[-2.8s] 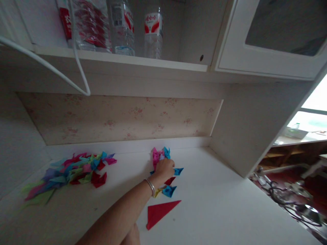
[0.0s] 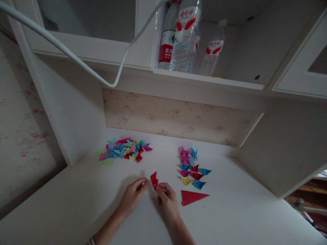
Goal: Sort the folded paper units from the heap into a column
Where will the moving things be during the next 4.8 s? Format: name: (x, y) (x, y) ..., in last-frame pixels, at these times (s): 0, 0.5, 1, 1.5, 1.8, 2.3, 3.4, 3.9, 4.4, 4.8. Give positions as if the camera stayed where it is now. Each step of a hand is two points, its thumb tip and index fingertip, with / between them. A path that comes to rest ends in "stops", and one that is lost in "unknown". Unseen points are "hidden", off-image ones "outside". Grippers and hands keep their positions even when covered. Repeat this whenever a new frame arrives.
red origami boat: (154, 180) (151, 184) (149, 188) (152, 185) (154, 186) (159, 185) (212, 181) (205, 177) stops
left hand: (149, 182)/(150, 185) (148, 182)/(149, 185) (147, 183)/(148, 182) (148, 185)/(149, 184) (149, 186)/(150, 186) (150, 189)/(150, 188) stops
right hand: (157, 186)/(157, 190) (153, 190)/(153, 195) (153, 191)/(153, 195) (160, 182)/(156, 186) (163, 181)/(158, 187) (167, 178)/(163, 184) (217, 177)/(214, 180) (211, 176)/(209, 178) (218, 177)/(217, 176) (197, 195)/(194, 196)

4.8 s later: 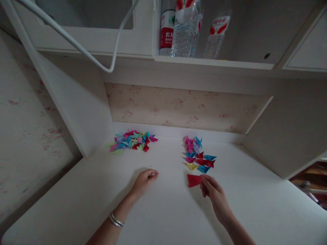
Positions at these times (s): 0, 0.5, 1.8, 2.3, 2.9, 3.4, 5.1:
pink origami boat: (139, 140) (139, 140) (143, 142) (170, 173) (170, 174) (170, 172) (216, 170)
left hand: (158, 174)/(159, 174) (149, 153)/(149, 154) (144, 142)/(143, 143) (166, 169)/(166, 170) (165, 171)/(166, 171) (165, 170)/(166, 171) (214, 167)/(212, 172)
right hand: (202, 177)/(200, 178) (167, 181)/(164, 184) (169, 177)/(166, 180) (176, 173)/(174, 173) (176, 174)/(174, 175) (177, 173)/(173, 175) (175, 180)/(174, 176)

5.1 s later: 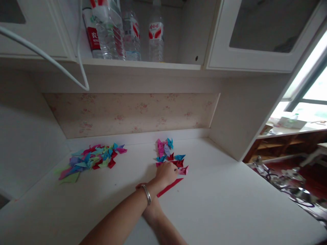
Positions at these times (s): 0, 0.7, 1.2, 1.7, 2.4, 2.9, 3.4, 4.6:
red origami boat: (111, 163) (111, 163) (111, 163) (111, 163) (111, 163) (114, 162) (125, 187) (124, 183)
left hand: (178, 169)/(178, 174) (176, 169)/(176, 171) (166, 172)/(164, 176) (118, 189)/(117, 198) (111, 187)/(104, 199) (113, 186)/(108, 196) (113, 186)/(117, 190) (113, 188)/(118, 189)
right hand: (137, 196)/(137, 192) (134, 196)/(134, 189) (133, 196)/(133, 198) (131, 196)/(131, 200) (106, 169)/(106, 169) (113, 165)/(112, 165) (127, 192)/(130, 188) (127, 186)/(127, 188)

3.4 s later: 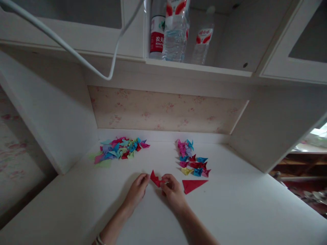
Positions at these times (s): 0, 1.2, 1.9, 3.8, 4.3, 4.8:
red origami boat: (155, 180) (154, 176) (157, 178) (155, 181) (192, 158) (218, 162)
right hand: (161, 184)/(163, 180) (161, 178)/(159, 181) (163, 177)/(159, 179) (163, 176)/(160, 181) (201, 159)/(199, 160) (224, 160)/(222, 162)

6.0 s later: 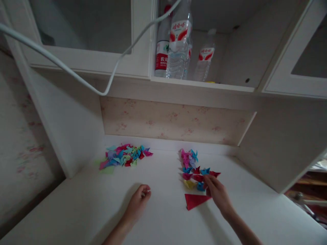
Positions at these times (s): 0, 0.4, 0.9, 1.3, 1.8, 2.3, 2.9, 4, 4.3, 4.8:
light blue origami crane: hidden hidden (111, 162) (112, 161) (113, 161) (156, 185) (161, 188) (158, 197) (159, 202) (159, 197)
left hand: (151, 191)/(150, 191) (150, 196)/(151, 196) (123, 167)/(124, 168) (120, 160)/(118, 164) (116, 161)/(115, 168) (152, 183)/(151, 192) (160, 194)/(161, 200) (156, 193)/(158, 197) (155, 191)/(155, 195) (157, 194)/(158, 195)
right hand: (205, 177)/(202, 179) (155, 203)/(153, 208) (152, 210)/(149, 219) (153, 211)/(150, 218) (156, 205)/(154, 211) (165, 196)/(164, 195) (165, 195)/(163, 191) (165, 200)/(161, 190) (163, 202)/(161, 199) (163, 196)/(160, 195)

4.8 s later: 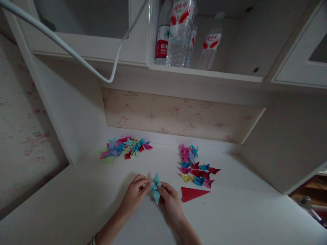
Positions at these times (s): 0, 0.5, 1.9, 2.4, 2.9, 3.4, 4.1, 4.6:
light blue origami crane: (156, 187) (159, 179) hidden (198, 159) stops
left hand: (152, 183)/(154, 185) (160, 170)/(159, 176) unknown

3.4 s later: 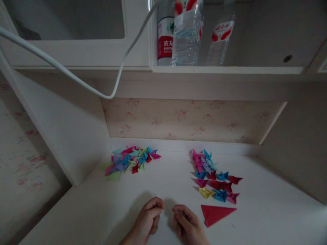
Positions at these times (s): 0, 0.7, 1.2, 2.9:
light green origami crane: (131, 165) (131, 165) (131, 167) (158, 192)
left hand: (162, 209)/(162, 207) (161, 206)/(161, 205) (161, 199)/(163, 199) (159, 200)/(163, 193)
right hand: (176, 208)/(172, 210) (135, 164)/(132, 164) (134, 169)/(131, 171) (163, 210)/(159, 208)

